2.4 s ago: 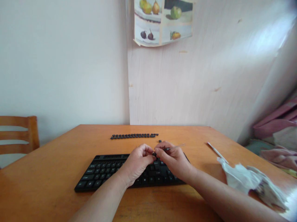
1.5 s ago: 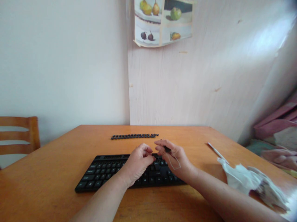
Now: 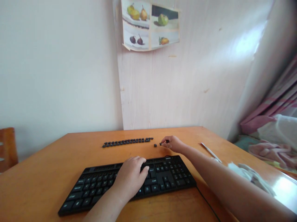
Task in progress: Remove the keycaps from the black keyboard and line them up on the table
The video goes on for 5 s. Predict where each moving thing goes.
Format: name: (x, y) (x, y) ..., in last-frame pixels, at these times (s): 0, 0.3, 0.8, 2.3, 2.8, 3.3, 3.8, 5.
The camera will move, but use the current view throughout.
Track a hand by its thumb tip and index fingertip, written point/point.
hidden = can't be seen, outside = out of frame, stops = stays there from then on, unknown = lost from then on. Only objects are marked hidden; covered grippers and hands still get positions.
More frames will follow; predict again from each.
wire keycap puller with black handle: (168, 141) (165, 142) (165, 143) (170, 133) (172, 150) (170, 153) (166, 157) (168, 154)
left hand: (147, 167)/(148, 163) (148, 168)/(148, 164) (148, 169)/(149, 165) (149, 167)/(148, 165) (150, 168)/(148, 168) stops
right hand: (163, 145)/(162, 144) (161, 145)/(160, 145) (160, 146)/(159, 145) (163, 135)/(165, 136) (164, 151)/(168, 155) (164, 154)/(168, 159) stops

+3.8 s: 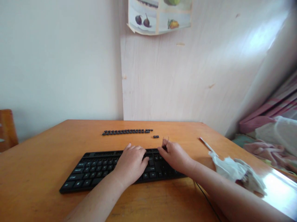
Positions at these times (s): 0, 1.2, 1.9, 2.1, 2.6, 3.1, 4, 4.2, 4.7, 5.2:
wire keycap puller with black handle: (165, 147) (167, 145) (171, 144) (176, 138) (170, 145) (168, 147) (163, 156) (165, 154) (172, 135) (168, 135)
black keycap: hidden hidden (163, 155) (164, 148) (154, 150) (151, 152) (151, 153) (152, 152) (164, 135) (162, 136)
left hand: (148, 158)/(147, 158) (150, 158)/(147, 159) (149, 158)/(147, 158) (149, 159)/(148, 157) (155, 155)/(154, 147) (153, 158)/(153, 149) (152, 152)/(152, 146) (150, 149)/(150, 144) (146, 152)/(146, 150) (146, 155)/(148, 152)
right hand: (161, 148)/(164, 151) (162, 146)/(164, 150) (166, 144)/(169, 150) (169, 138)/(172, 145) (160, 146)/(163, 152) (160, 148)/(156, 145) (157, 157)/(153, 153) (158, 155)/(155, 151) (166, 137)/(166, 137) (164, 138)/(162, 137)

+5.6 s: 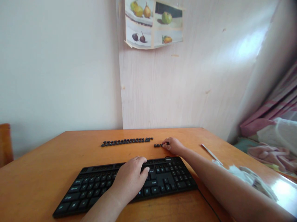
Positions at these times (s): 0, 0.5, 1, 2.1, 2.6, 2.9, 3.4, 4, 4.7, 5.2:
wire keycap puller with black handle: (168, 143) (168, 144) (172, 139) (164, 159) (163, 161) (164, 160) (166, 158) (162, 163) (167, 158) (168, 157)
black keycap: hidden hidden hidden hidden hidden hidden (157, 171) (158, 171) (158, 171) (154, 163)
left hand: (147, 168)/(149, 164) (147, 168)/(148, 164) (146, 168)/(148, 164) (147, 170)/(149, 167) (147, 170)/(149, 167) (147, 171)/(148, 167) (148, 170)/(148, 170) (147, 171)/(149, 170) (148, 171)/(148, 171) (154, 166)/(155, 158)
right hand: (165, 146)/(162, 145) (164, 146)/(162, 145) (166, 139)/(165, 140) (156, 159)/(161, 166) (156, 162)/(160, 167) (157, 161)/(159, 166) (159, 159)/(162, 166) (156, 164)/(158, 169) (160, 159)/(164, 165) (158, 157)/(162, 163)

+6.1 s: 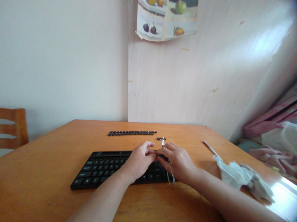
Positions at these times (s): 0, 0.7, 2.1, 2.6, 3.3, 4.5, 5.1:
wire keycap puller with black handle: (165, 158) (168, 139) (162, 140) (163, 139) (163, 141) (172, 146) (168, 150)
black keycap: (155, 153) (162, 140) (159, 142) stops
left hand: (157, 155)/(156, 145) (149, 153)/(149, 149) (149, 154)/(150, 151) (149, 155)/(149, 150) (149, 154)/(150, 151) (150, 156)/(150, 154) (151, 157)/(150, 155)
right hand: (160, 158)/(156, 155) (164, 141)/(164, 139) (160, 141)/(160, 141) (161, 139)/(160, 139) (160, 141)/(161, 142) (164, 148)/(168, 152) (161, 151)/(166, 155)

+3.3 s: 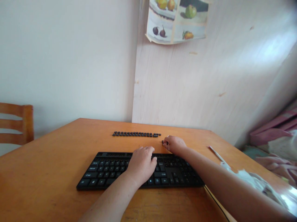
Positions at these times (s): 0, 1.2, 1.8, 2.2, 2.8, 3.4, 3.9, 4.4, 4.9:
wire keycap puller with black handle: (167, 144) (179, 149) (174, 153) (171, 157) (174, 153) (180, 148) (180, 150) (181, 154) (175, 158)
black keycap: hidden hidden hidden hidden hidden (172, 161) (166, 155) (164, 156) (162, 153)
left hand: (154, 157)/(155, 154) (156, 159)/(156, 157) (156, 160)/(156, 158) (156, 160)/(156, 159) (156, 160)/(155, 160) (157, 160)/(156, 161) (167, 158)/(168, 154) (168, 158)/(167, 154) (164, 158)/(165, 152)
right hand: (165, 144)/(165, 144) (170, 151)/(174, 156) (167, 155)/(173, 159) (166, 158)/(170, 161) (168, 155)/(172, 160) (173, 150)/(176, 157) (169, 148)/(172, 153) (170, 152)/(166, 149) (167, 158)/(163, 152)

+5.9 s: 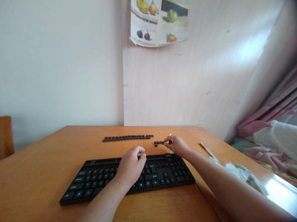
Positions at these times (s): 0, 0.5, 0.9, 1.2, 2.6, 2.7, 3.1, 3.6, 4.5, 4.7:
wire keycap puller with black handle: (170, 142) (165, 144) (165, 144) (165, 145) (174, 147) (173, 149) (170, 152) (167, 156) (175, 149) (177, 147)
left hand: (145, 154)/(146, 153) (145, 155)/(146, 155) (145, 156)/(146, 156) (145, 156)/(146, 156) (147, 158)/(147, 158) (147, 158)/(147, 159) (147, 158)/(148, 159) (147, 158)/(148, 158) (148, 161)/(148, 161) (149, 159)/(149, 159)
right hand: (165, 145)/(165, 143) (163, 146)/(161, 144) (163, 146)/(161, 145) (163, 146)/(161, 145) (166, 148)/(171, 156) (165, 150)/(170, 159) (162, 153)/(170, 164) (160, 157)/(164, 164) (168, 149)/(172, 158) (167, 145)/(171, 154)

